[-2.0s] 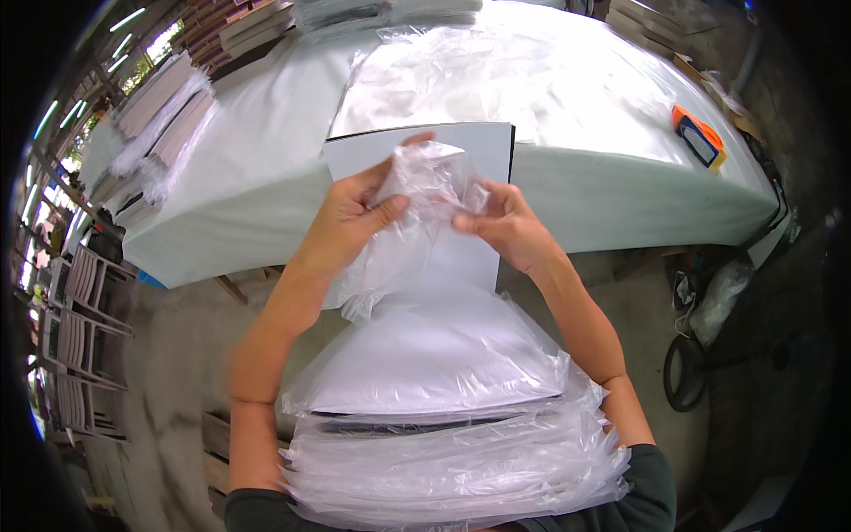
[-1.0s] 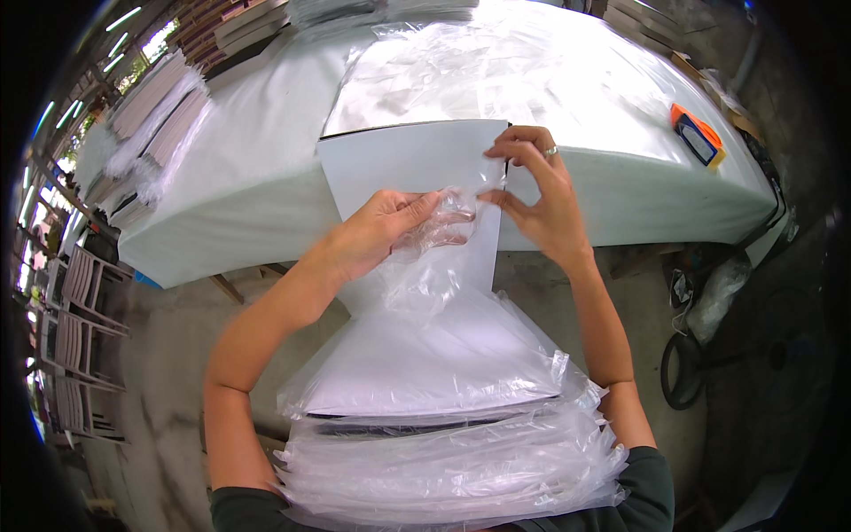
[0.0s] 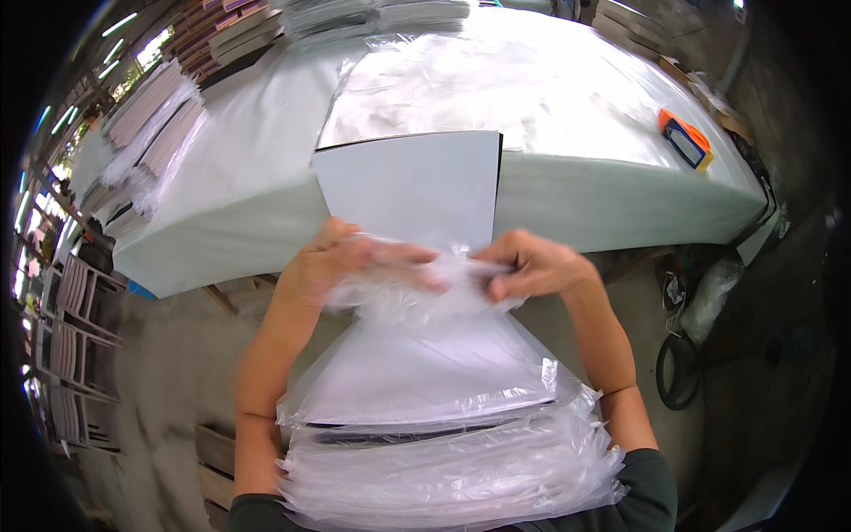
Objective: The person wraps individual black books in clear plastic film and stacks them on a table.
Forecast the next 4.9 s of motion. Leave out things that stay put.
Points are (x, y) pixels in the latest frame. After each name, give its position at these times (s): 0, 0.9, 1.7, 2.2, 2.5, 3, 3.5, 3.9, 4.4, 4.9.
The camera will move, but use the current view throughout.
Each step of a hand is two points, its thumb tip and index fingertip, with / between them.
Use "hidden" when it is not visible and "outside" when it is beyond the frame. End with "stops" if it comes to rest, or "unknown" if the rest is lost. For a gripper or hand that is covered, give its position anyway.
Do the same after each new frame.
clear plastic bag: (419, 286) (374, 260) (395, 239) (410, 244) (402, 249) (426, 341) stops
thin black-and-white book: (415, 210) (415, 210) (406, 241) (422, 248) (408, 252) (429, 343) stops
clear plastic bag: hidden hidden hidden hidden hidden (417, 92) (408, 74) (359, 112) (297, 141) (304, 161)
left hand: (396, 270)/(438, 261) (282, 234)/(322, 168) (285, 180)/(273, 142) (354, 274)/(359, 259) (335, 266)/(340, 254) (322, 307)/(317, 293) (432, 87)/(407, 70) (326, 124)/(332, 137) (233, 131)/(277, 118) (252, 164)/(272, 152)
right hand: (485, 301)/(477, 288) (479, 299)/(469, 296) (517, 161)/(524, 163) (501, 239)/(503, 235) (495, 241)/(493, 228) (504, 223)/(512, 222) (425, 59)/(430, 42) (535, 55)/(541, 54) (549, 146)/(553, 100) (563, 113)/(575, 92)

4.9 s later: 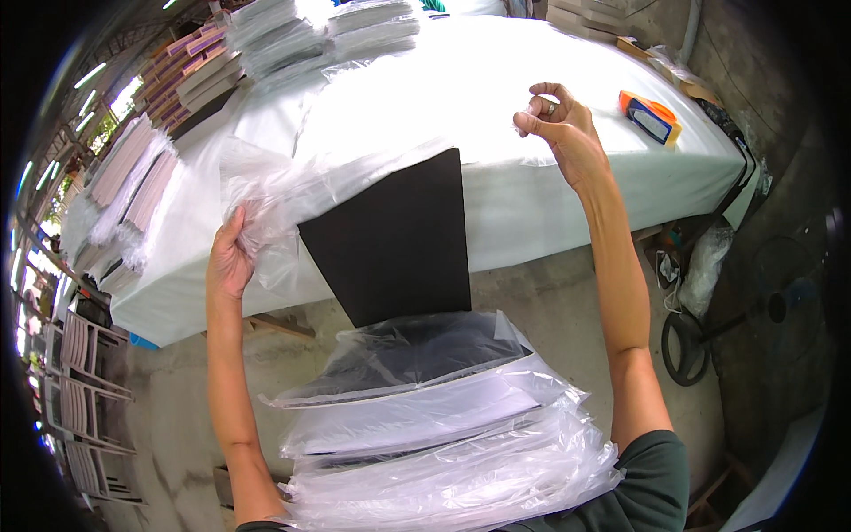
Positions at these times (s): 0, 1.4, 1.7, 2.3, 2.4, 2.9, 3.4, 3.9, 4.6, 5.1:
clear plastic bag: (286, 199) (343, 283) (332, 268) (327, 265) (351, 263) (403, 266) (311, 278) (247, 277) (356, 289) (370, 247)
left hand: (236, 210)/(254, 196) (377, 220)/(375, 158) (323, 187)/(302, 125) (259, 164)/(253, 107) (397, 247)/(361, 128) (312, 286)/(339, 280) (276, 270)/(301, 250) (261, 267)/(291, 245) (341, 334)/(351, 326) (364, 274)/(377, 246)
right hand: (515, 120)/(527, 96) (411, 237)/(405, 242) (411, 258)/(405, 263) (432, 261)/(436, 245) (431, 255)/(435, 241) (499, 173)/(480, 177) (417, 228)/(383, 239) (424, 292)/(434, 300) (412, 143)/(400, 165) (403, 194)/(413, 199)

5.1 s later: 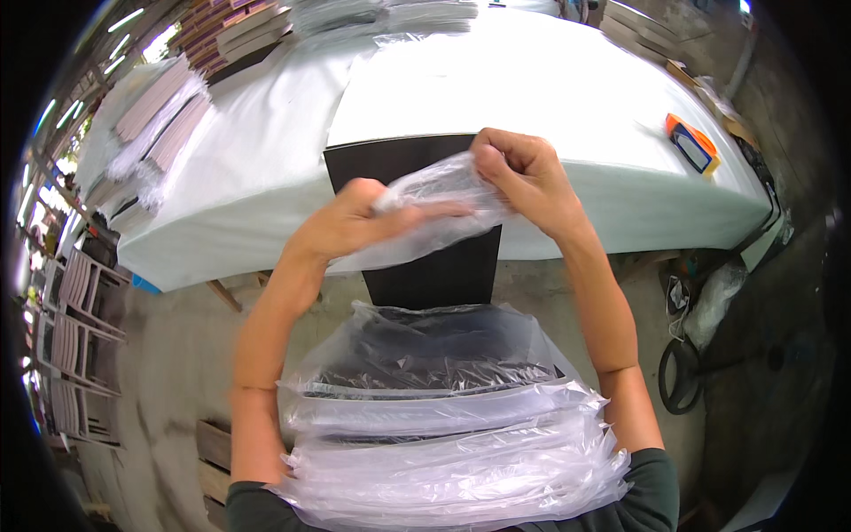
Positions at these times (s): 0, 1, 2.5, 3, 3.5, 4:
clear plastic bag: (425, 215) (415, 260) (416, 285) (422, 347) stops
thin black-and-white book: (423, 222) (423, 222) (418, 289) (422, 350) stops
clear plastic bag: hidden hidden (255, 118) (263, 114) (388, 121) (443, 245)
left hand: (406, 243)/(419, 217) (263, 226)/(310, 229) (355, 300)/(353, 285) (230, 146)/(215, 132) (360, 189)/(372, 98) (375, 255)/(396, 183)
right hand: (464, 168)/(470, 175) (516, 249)/(499, 221) (487, 290)/(490, 288) (484, 306)/(488, 301) (468, 200)/(466, 133) (502, 200)/(492, 209)

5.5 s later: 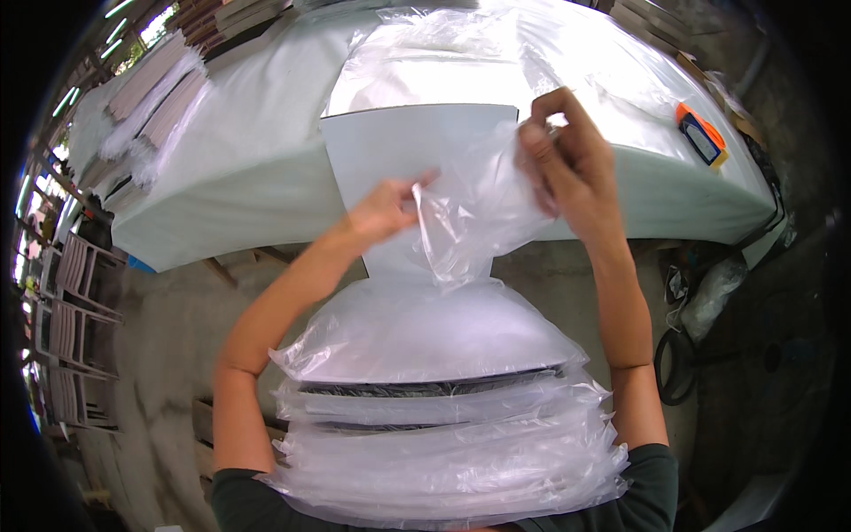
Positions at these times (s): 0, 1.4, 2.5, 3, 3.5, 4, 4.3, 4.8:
clear plastic bag: (476, 206) (420, 189) (428, 311) (434, 320) stops
thin black-and-white book: (419, 189) (419, 189) (428, 314) (433, 322) stops
clear plastic bag: hidden hidden (434, 67) (434, 67) (451, 70) (460, 60) (465, 56) (434, 35)
left hand: (439, 214)/(442, 183) (313, 169)/(312, 120) (360, 277)/(361, 274) (329, 89)/(344, 62) (427, 81)/(426, 79) (490, 75)/(463, 29) (519, 68)/(482, 9) outside
right hand: (517, 136)/(528, 139) (532, 154)/(514, 108) (496, 274)/(495, 274) (529, 119)/(527, 110) (515, 61)/(514, 67) (520, 25)/(517, 38) (515, 9)/(520, 19) (460, 33)/(469, 9)

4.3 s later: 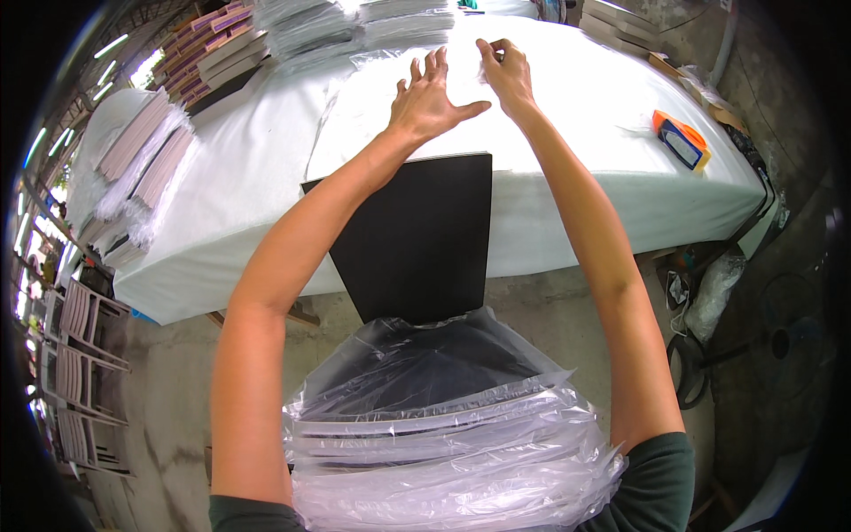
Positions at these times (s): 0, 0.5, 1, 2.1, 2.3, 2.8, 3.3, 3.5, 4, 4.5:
clear plastic bag: (432, 100) (399, 83) (394, 101) (380, 304) (389, 314) (394, 343) (410, 311) (408, 310) (398, 319) (376, 313)
left hand: (485, 107)/(442, 50) (390, 41)/(399, 30) (389, 71)/(379, 79) (418, 220)/(435, 218) (411, 210)/(439, 227) (380, 184)/(393, 193) (396, 232)/(398, 170) (409, 254)/(408, 197) (421, 274)/(410, 195) (362, 207)/(324, 119)
right hand: (475, 44)/(482, 53) (423, 78)/(430, 51) (419, 77)/(430, 77) (442, 253)/(444, 248) (425, 263)/(423, 252) (446, 300)/(449, 299) (439, 319)/(447, 325) (436, 320)/(451, 326) (428, 310)/(433, 316) (442, 318)/(443, 321)

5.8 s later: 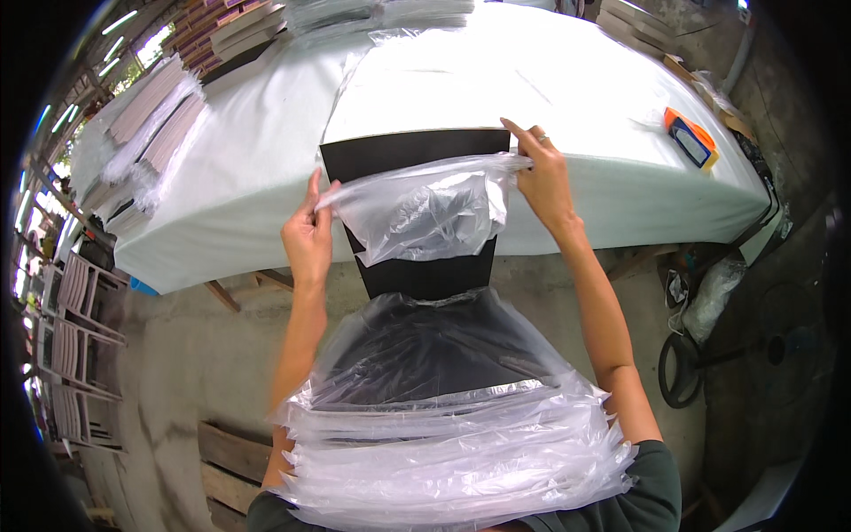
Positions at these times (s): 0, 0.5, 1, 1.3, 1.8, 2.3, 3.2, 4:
clear plastic bag: (425, 206) (416, 233) (406, 211) (424, 205) (425, 280) (434, 347) stops
thin black-and-white book: (420, 213) (420, 249) (420, 246) (422, 246) (425, 282) (434, 350) stops
clear plastic bag: hidden hidden hidden hidden (427, 88) (427, 88) (455, 90) (447, 88)
left hand: (327, 203)/(325, 176) (302, 192)/(314, 172) (330, 240)/(345, 232) (325, 236)/(340, 228) (355, 304)/(355, 300) (302, 204)/(299, 184) (453, 99)/(420, 116) (420, 60)/(431, 63)
right hand: (522, 165)/(509, 129) (523, 195)/(528, 198) (508, 207)/(499, 192) (542, 198)/(529, 180) (495, 276)/(492, 270) (543, 161)/(549, 157) (493, 66)/(497, 67) (501, 119)/(503, 116)

